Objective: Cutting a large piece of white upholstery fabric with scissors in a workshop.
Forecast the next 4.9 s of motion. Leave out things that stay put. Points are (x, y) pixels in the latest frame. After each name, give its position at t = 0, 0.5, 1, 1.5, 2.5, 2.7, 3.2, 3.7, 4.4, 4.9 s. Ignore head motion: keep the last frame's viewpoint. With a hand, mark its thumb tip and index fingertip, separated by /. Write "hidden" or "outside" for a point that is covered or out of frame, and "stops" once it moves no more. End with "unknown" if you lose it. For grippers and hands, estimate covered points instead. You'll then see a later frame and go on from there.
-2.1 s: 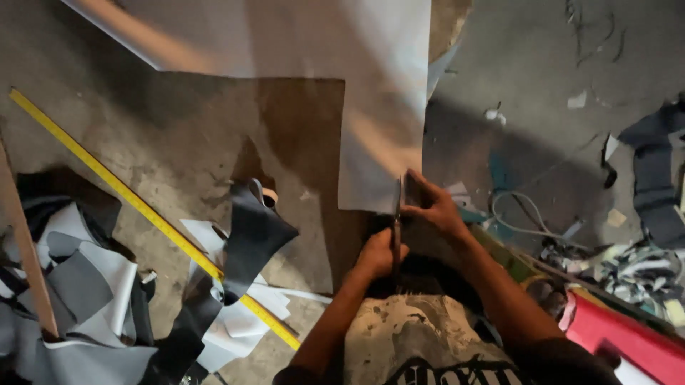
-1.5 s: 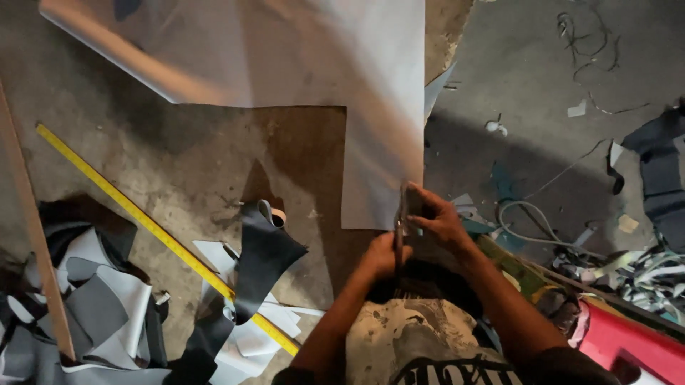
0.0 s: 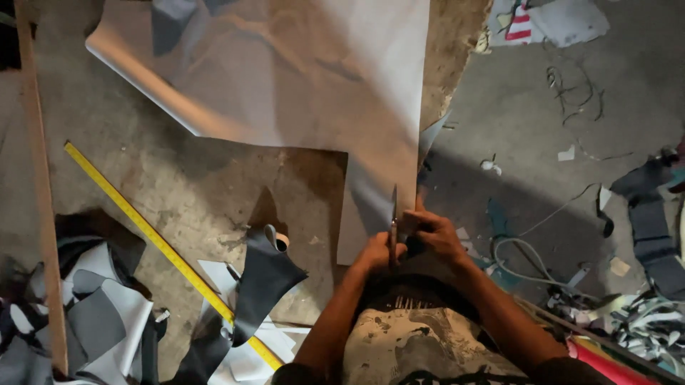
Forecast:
large white upholstery fabric sheet: (300, 80) (305, 54) (304, 52) (317, 41) (325, 17) (325, 21) (323, 19) (323, 9) (325, 15) (326, 2)
metal scissors: (393, 227) (394, 218) (393, 203) (395, 193) (401, 159) (402, 151) (405, 143) (402, 138) (411, 124) (417, 107)
left hand: (410, 252)/(401, 249) (410, 243)/(404, 240) (413, 234)/(406, 231) (415, 213)/(406, 219) (408, 187)/(410, 189) (409, 176)/(407, 178) (414, 167)/(410, 172) (419, 165)/(410, 172) (427, 145)/(420, 153) (438, 126)/(427, 138)
right hand: (413, 237)/(406, 215) (419, 236)/(410, 202) (418, 242)/(408, 207) (414, 247)/(406, 208) (431, 246)/(422, 206) (433, 248)/(422, 211) (433, 219)/(424, 188) (417, 119)/(423, 86) (425, 130)/(428, 104) (431, 126)/(436, 101)

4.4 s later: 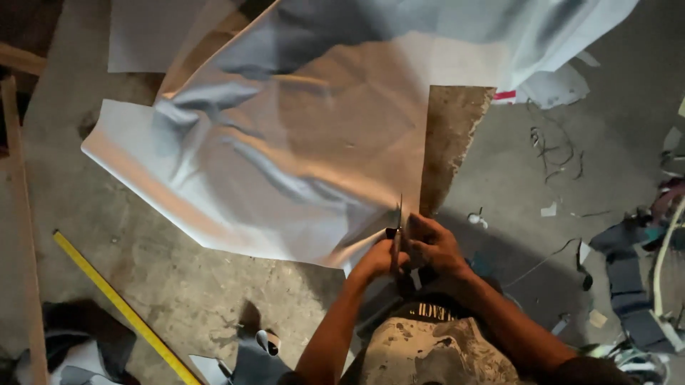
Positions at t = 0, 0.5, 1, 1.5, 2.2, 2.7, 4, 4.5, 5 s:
large white upholstery fabric sheet: (316, 128) (317, 119) (320, 111) (321, 96) (329, 89) (327, 84) hidden hidden (325, 82)
metal scissors: (397, 235) (403, 223) (408, 200) (410, 185) (416, 147) (418, 131) (426, 78) (426, 58) (427, 47)
left hand: (412, 261)/(406, 263) (422, 248)/(413, 253) (422, 223)/(415, 231) (425, 210)/(417, 216) (422, 172)/(423, 179) (427, 149)/(423, 153) (439, 97)/(430, 104) (445, 77)/(433, 82) (439, 67)/(433, 70)
right hand: (410, 242)/(414, 214) (416, 242)/(421, 214) (422, 247)/(425, 227) (427, 248)/(432, 224) (435, 250)/(441, 234) (440, 247)/(448, 228) unknown

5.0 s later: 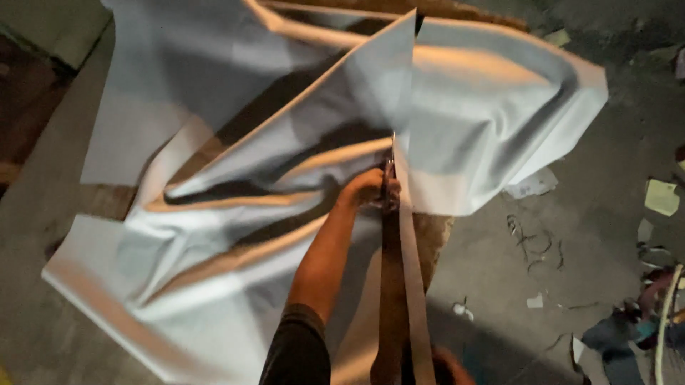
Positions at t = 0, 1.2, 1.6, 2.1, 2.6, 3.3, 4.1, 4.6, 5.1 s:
large white upholstery fabric sheet: (300, 182) (267, 343) (284, 362) (279, 373) outside (255, 379) (253, 357) (250, 355) (246, 348)
metal scissors: (389, 171) outside outside outside outside outside outside outside outside
left hand: (401, 190)/(395, 192) outside outside outside outside outside outside outside outside
right hand: (430, 377)/(448, 342) outside outside outside outside outside outside outside outside

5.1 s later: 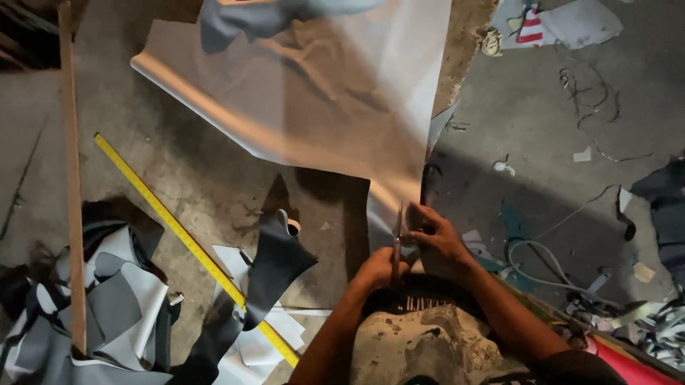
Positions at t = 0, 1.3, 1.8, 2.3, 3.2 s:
large white upholstery fabric sheet: (321, 88) (319, 71) (321, 71) (329, 57) (340, 27)
metal scissors: (397, 242) (402, 205) (408, 190) (417, 163) (429, 138)
left hand: (409, 269)/(403, 270) (413, 231)/(408, 234) (422, 212)/(414, 212) (426, 191)/(424, 197) (438, 155)/(437, 155)
right hand: (408, 238)/(410, 206) (416, 232)/(415, 200) (425, 235)/(423, 202) (434, 232)/(431, 203) (458, 230)/(452, 204)

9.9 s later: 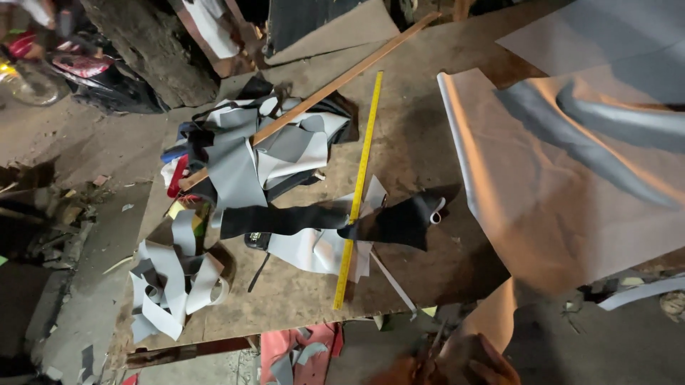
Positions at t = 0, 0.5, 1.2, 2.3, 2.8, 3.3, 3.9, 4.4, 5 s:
large white upholstery fabric sheet: (578, 155) (594, 168) (538, 239) (513, 259) (514, 262) (513, 260) (510, 230) (510, 207) (515, 198)
metal scissors: (449, 327) (445, 353) outside (405, 350) (406, 339) (402, 340) (416, 328) (429, 327) (436, 322)
right hand: (480, 371)/(473, 350) (476, 368)/(482, 350) (467, 375)/(482, 350) (422, 344)/(445, 329) (425, 341)/(449, 326) (429, 334)/(449, 324) (423, 330)/(451, 321) (443, 325)/(472, 318) (459, 315)/(481, 311)

